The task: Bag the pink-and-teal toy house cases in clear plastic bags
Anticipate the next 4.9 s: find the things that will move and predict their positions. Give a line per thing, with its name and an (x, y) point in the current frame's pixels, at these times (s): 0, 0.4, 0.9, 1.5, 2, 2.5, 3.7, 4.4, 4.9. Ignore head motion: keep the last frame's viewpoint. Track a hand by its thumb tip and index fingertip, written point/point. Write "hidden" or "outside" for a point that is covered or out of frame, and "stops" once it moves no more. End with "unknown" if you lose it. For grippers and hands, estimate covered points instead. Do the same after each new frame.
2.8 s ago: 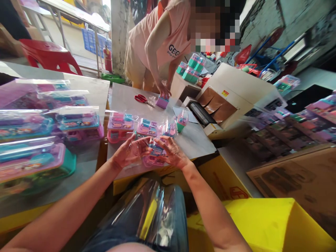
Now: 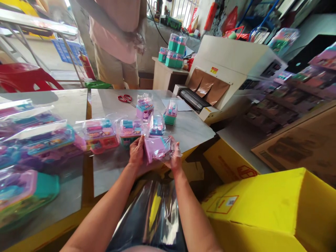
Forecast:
purple toy case with blue lid: (157, 148) (157, 150) (153, 152) (146, 152) (142, 154) (143, 147) (138, 149) (134, 146) (134, 148)
clear plastic bag: (158, 150) (158, 150) (149, 152) (146, 154) (144, 157) (143, 150) (137, 148) (135, 145) (135, 148)
left hand: (145, 136)/(146, 142) (140, 142)/(142, 141) (138, 155)/(139, 147) (131, 157)/(131, 159) (143, 172)/(145, 171) (139, 163)/(139, 163) (108, 142)/(123, 134) (117, 145)/(126, 140) (115, 149)/(126, 146)

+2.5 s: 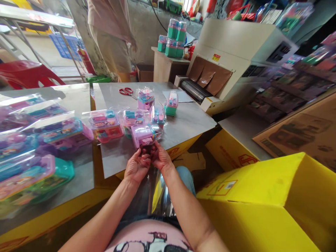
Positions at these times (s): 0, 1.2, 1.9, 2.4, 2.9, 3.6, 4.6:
purple toy case with blue lid: (145, 135) (140, 136) (136, 134) (136, 137) (130, 137) (141, 138) (144, 142)
clear plastic bag: (145, 138) (139, 135) (137, 134) (137, 137) (131, 138) (141, 138) (145, 143)
left hand: (142, 150)/(142, 150) (112, 130)/(126, 124) (120, 133)/(129, 130) (119, 138)/(129, 136) (118, 150)/(121, 143) (131, 144)/(133, 150) (146, 144)/(151, 124)
right hand: (154, 139)/(154, 147) (160, 132)/(155, 126) (157, 126)/(151, 120) (154, 135)/(148, 134) (151, 143)/(146, 138) (151, 137)/(152, 127) (151, 157)/(152, 157)

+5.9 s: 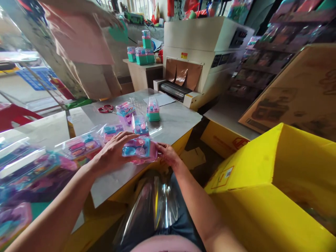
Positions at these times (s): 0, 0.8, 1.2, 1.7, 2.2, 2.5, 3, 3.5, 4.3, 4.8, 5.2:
left hand: (139, 155)/(140, 135) (147, 152)/(149, 135) (148, 152)/(150, 135) (148, 152)/(150, 135) (127, 156)/(126, 151) (132, 166)/(132, 167) (129, 165)/(130, 166) (123, 136)/(123, 141) (132, 169)/(134, 168) (125, 164)/(127, 165) (125, 157)/(126, 162)
right hand: (156, 144)/(153, 144) (156, 143)/(154, 141) (154, 136)/(152, 134) (156, 141)/(155, 138) (156, 153)/(155, 145) (147, 159)/(146, 147) (148, 161)/(146, 147) (145, 160)/(143, 144) (143, 160)/(152, 132) (148, 159)/(148, 141) (148, 155)/(150, 141)

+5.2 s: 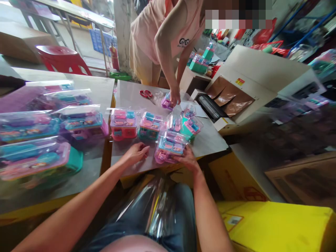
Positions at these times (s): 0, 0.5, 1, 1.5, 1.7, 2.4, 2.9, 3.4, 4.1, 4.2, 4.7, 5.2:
purple toy case with blue lid: (170, 148) (182, 153) (190, 151) (204, 144) (211, 139) stops
clear plastic bag: (170, 146) (182, 152) (190, 149) (205, 143) (212, 138) stops
teal toy case with pink lid: (190, 128) (190, 128) (190, 128) (190, 128) (190, 128) (191, 134) (168, 150) (144, 160) (154, 209) (154, 213) (160, 212) (168, 223)
left hand: (152, 147)/(149, 151) (167, 158)/(167, 158) (177, 152)/(175, 150) (187, 144)/(183, 144) (184, 136)/(179, 138) (189, 141)/(186, 123) (163, 156)/(164, 137) (138, 167)/(140, 145) (141, 142)/(137, 133) (142, 146)/(137, 135) (150, 212)/(157, 192) (139, 161)/(142, 156)
right hand: (174, 158)/(178, 144) (184, 165)/(187, 151) (193, 160)/(195, 147) (206, 152)/(211, 145) (210, 144)/(217, 141) (196, 149)/(201, 141) (166, 175)/(166, 166) (153, 217)/(155, 205) (161, 153)/(161, 150) (157, 156)/(156, 154) (171, 200)/(167, 196) (176, 172)/(177, 176)

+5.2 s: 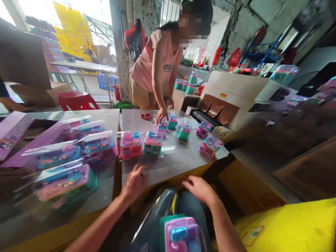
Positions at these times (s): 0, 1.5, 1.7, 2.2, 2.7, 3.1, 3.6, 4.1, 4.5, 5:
teal toy case with pink lid: (181, 235) (180, 225) (181, 237) (150, 160) (145, 160) stops
clear plastic bag: hidden hidden hidden (153, 221) (159, 220) (157, 219) (151, 217) (149, 225) (147, 229) (153, 213)
left hand: (147, 174)/(149, 169) (165, 218)/(172, 183) outside/(180, 214) (150, 173)/(141, 153) (154, 228)/(158, 209) (150, 214)/(149, 207) (144, 211)/(143, 208) (150, 191)/(151, 193) (155, 187)/(156, 185) (151, 185)/(153, 189)
right hand: (182, 181)/(184, 185) (190, 183)/(188, 185) (195, 216)/(190, 227) (167, 224)/(176, 214) (165, 219)/(170, 211) (168, 210)/(172, 211) (160, 216)/(161, 203) (161, 205)/(162, 205) (153, 209)/(154, 209) (177, 195)/(178, 197)

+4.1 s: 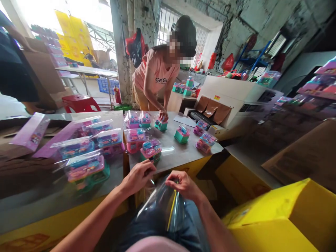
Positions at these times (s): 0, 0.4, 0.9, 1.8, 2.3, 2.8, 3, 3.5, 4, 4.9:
teal toy case with pink lid: (151, 151) (151, 151) (151, 151) (151, 151) (151, 151) (151, 151) (151, 151) (151, 149) (173, 145) (169, 150)
clear plastic bag: (156, 198) (155, 200) (159, 190) (157, 194) (158, 190) (170, 185) (151, 184) (133, 160) (151, 157) (152, 155)
left hand: (156, 172)/(157, 174) (160, 168)/(160, 169) (157, 168)/(158, 173) (156, 169)/(155, 169) (144, 172)/(147, 174) unknown
right hand: (165, 182)/(166, 184) (159, 184)/(160, 186) (178, 173)/(178, 177) (164, 178)/(168, 182) (179, 170)/(185, 176) (163, 168)/(172, 171) (158, 170)/(161, 169) (154, 154)/(156, 136) (176, 150)/(177, 140) (170, 151)/(170, 140)

